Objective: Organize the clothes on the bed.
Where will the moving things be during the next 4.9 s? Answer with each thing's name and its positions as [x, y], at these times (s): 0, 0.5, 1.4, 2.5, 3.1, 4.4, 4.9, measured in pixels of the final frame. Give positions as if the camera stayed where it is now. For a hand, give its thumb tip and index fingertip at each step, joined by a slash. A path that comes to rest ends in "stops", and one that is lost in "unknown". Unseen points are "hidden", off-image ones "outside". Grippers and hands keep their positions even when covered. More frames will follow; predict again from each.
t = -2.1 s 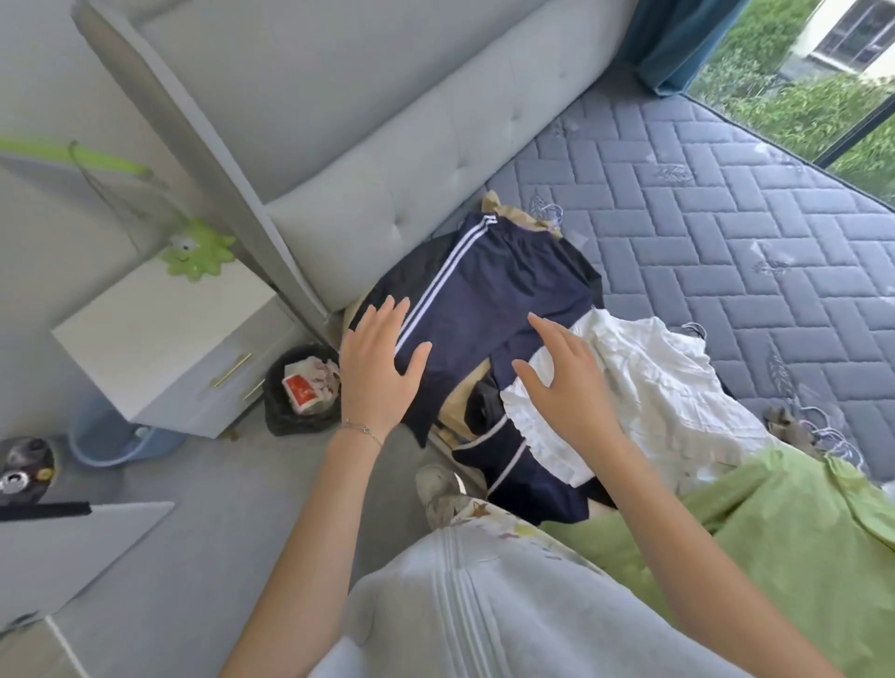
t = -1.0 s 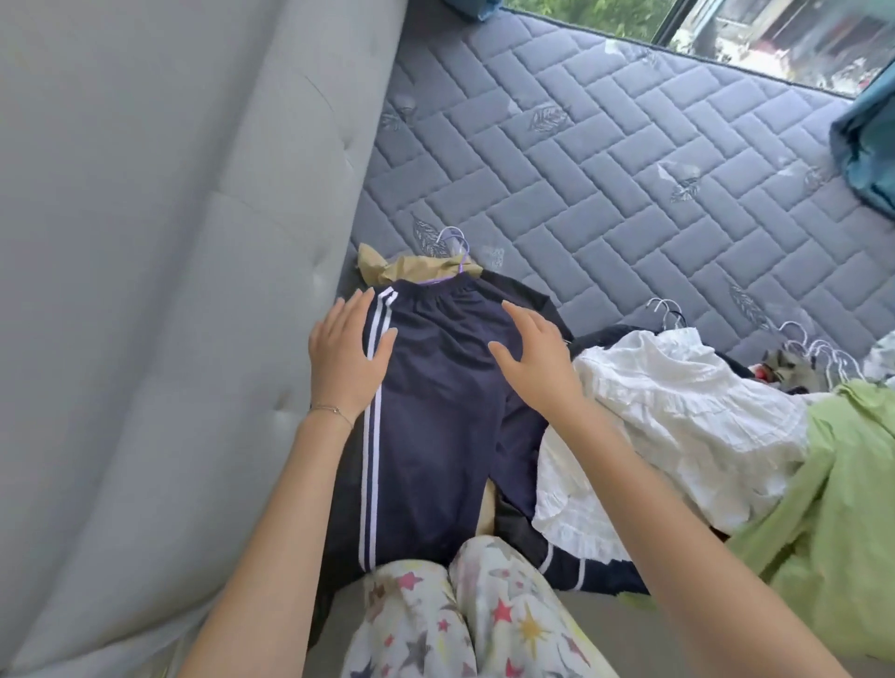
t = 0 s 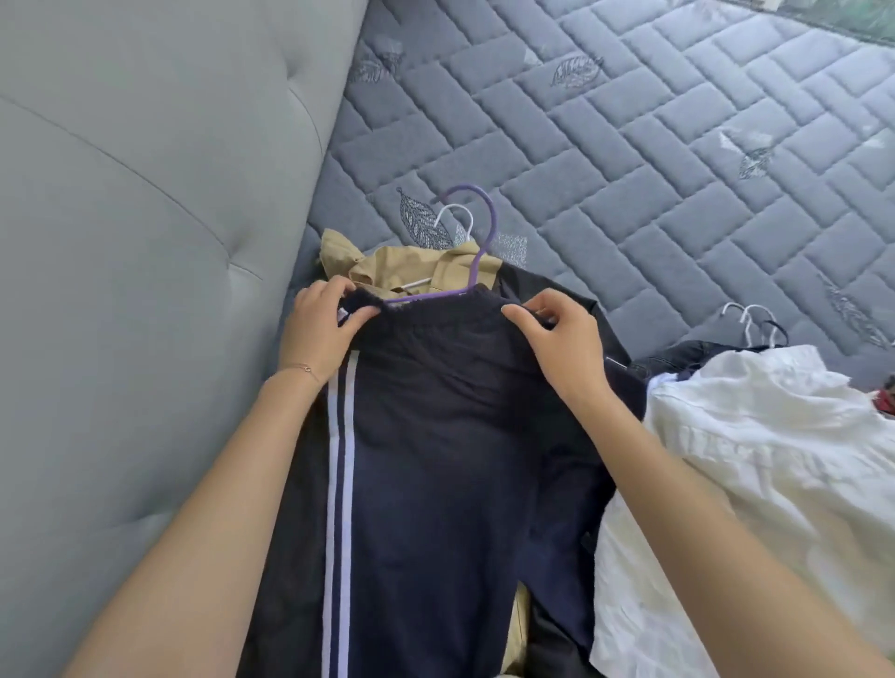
navy striped track pants on purple hanger: [447, 461] [428, 643] outside outside outside [767, 454] [767, 454]
left hand: [371, 306]/[350, 300] [74, 613]/outside unknown
right hand: [510, 306]/[527, 323] [661, 560]/outside unknown

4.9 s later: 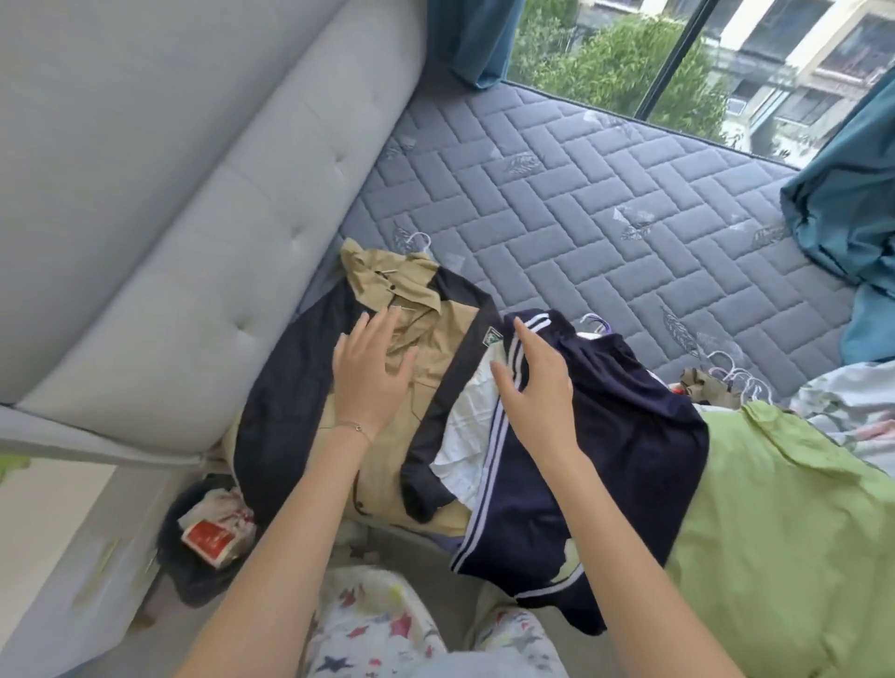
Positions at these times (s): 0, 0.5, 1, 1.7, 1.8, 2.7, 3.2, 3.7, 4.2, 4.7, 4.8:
tan and black jacket on white hanger: [392, 398] [392, 398] [392, 398] [400, 368] [399, 372] [363, 380] [301, 420] [167, 528] outside outside outside
left hand: [413, 345]/[397, 308] [310, 301]/[304, 271] [356, 303]/[347, 274] [379, 284]/[361, 263] [380, 284]/[364, 264] [317, 294]/[306, 299] [208, 340]/[186, 355] [31, 420]/[4, 436] [53, 577]/[28, 571] outside outside
right hand: [495, 363]/[517, 322] [396, 322]/[424, 291] [411, 311]/[429, 290] [422, 288]/[443, 275] [421, 285]/[443, 277] [392, 294]/[408, 305] [309, 337]/[329, 356] [159, 453]/[189, 490] outside outside outside

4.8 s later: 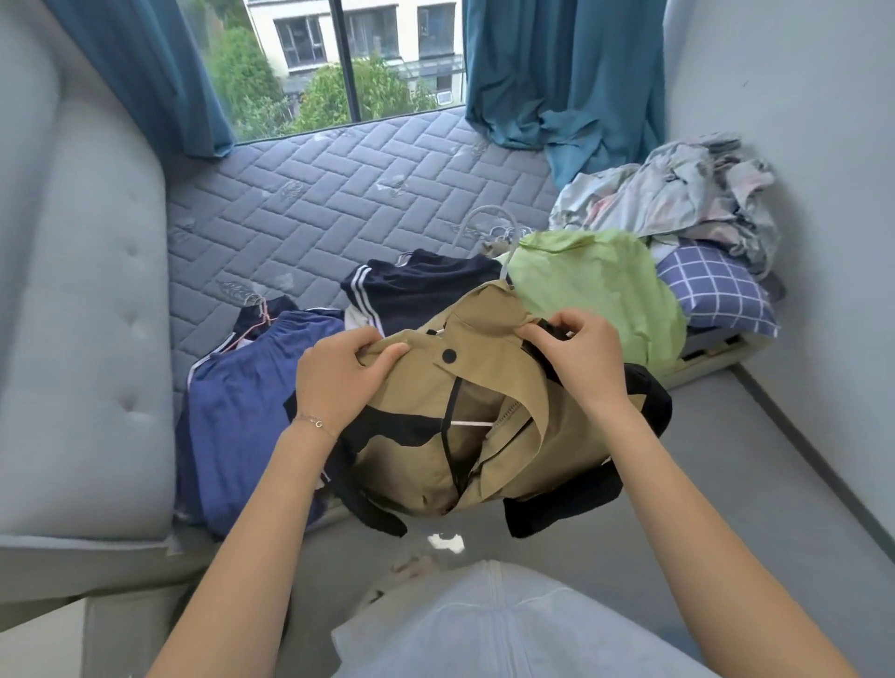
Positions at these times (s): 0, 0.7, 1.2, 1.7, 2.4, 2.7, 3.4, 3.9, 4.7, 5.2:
tan and black jacket on white hanger: [473, 419] [608, 314] [662, 248] [648, 221] [570, 300] stops
left hand: [404, 344]/[387, 357] [565, 227]/[553, 238] [621, 173]/[609, 183] [595, 156]/[593, 164] [514, 238]/[503, 235] [527, 231]/[516, 219] [608, 230]/[581, 217] [571, 328]/[531, 328] [318, 479]/[264, 484] [174, 390]/[135, 387]
right hand: [518, 324]/[546, 348] [654, 206]/[680, 224] [695, 148]/[721, 161] [645, 122]/[667, 125] [555, 221]/[555, 213] [566, 215]/[563, 204] [639, 202]/[622, 181] [595, 264]/[563, 239] [369, 390]/[337, 358] [243, 327]/[223, 300]

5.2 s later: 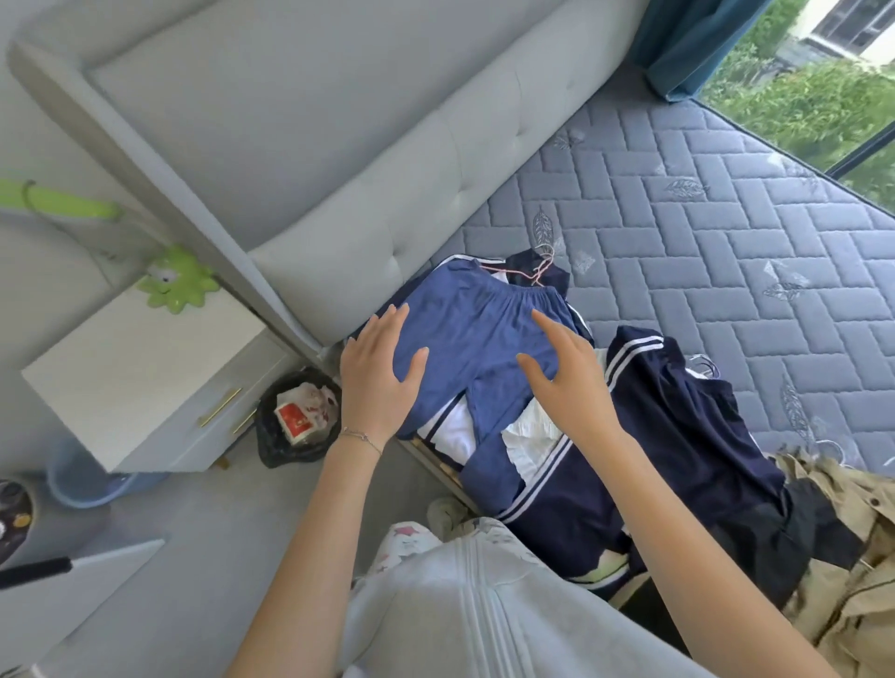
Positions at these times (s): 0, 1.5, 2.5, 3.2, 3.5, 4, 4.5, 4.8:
blue pants on pink hanger: [468, 343] [475, 348] [451, 335] [357, 383] [355, 444] [511, 563] [728, 649] [760, 543]
left hand: [421, 346]/[404, 307] [473, 271]/[474, 262] [419, 259]/[415, 260] [314, 278]/[313, 284] [344, 317]/[338, 316] [511, 427]/[507, 433] [712, 492]/[714, 503] [751, 409]/[750, 414]
right hand: [521, 354]/[536, 308] [536, 296]/[546, 294] [508, 288]/[511, 296] [446, 356]/[449, 354] [469, 428]/[474, 418] [667, 571]/[665, 555] outside outside

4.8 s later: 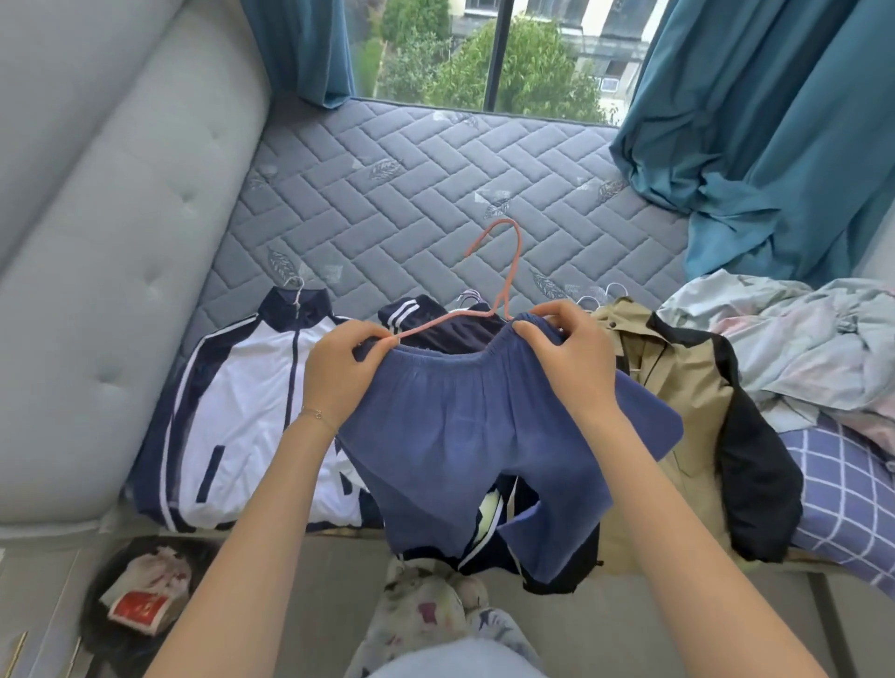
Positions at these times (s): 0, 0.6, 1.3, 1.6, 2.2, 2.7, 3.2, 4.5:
blue pants on pink hanger: [468, 433] [464, 404] stops
white and navy track jacket on hanger: [266, 412] [266, 412] [266, 412] [266, 412] [266, 412] [266, 412] [266, 412] [285, 411]
left hand: [390, 338]/[393, 342] [421, 314]/[423, 315] [411, 324]/[407, 301] [391, 365]/[378, 339] [260, 476]/[234, 444] [117, 418]/[111, 383] [169, 351]/[163, 325] [241, 339]/[238, 345]
right hand: [522, 318]/[528, 319] [496, 323]/[494, 311] [481, 328]/[493, 302] [465, 370]/[475, 335] [361, 461]/[368, 410] [216, 412]/[237, 371] [242, 348]/[258, 319] [302, 329]/[318, 333]

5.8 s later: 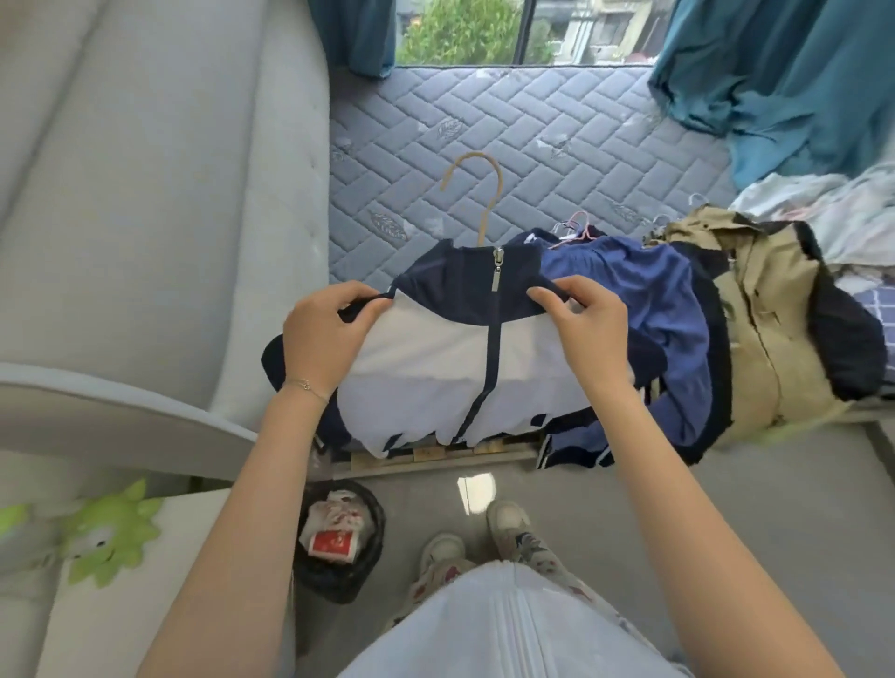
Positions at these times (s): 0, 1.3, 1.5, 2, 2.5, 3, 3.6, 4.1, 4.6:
white and navy track jacket on hanger: [461, 363] [865, 328] [887, 308] outside outside [788, 299] [782, 307] [856, 298] [856, 298]
left hand: [386, 297]/[383, 303] [837, 246]/[828, 247] [864, 225]/[854, 226] outside outside [743, 223]/[735, 227] [738, 228]/[729, 221] [871, 238]/[857, 215] outside
right hand: [534, 288]/[540, 302] outside outside outside outside [805, 210]/[802, 215] [786, 227]/[782, 216] outside outside

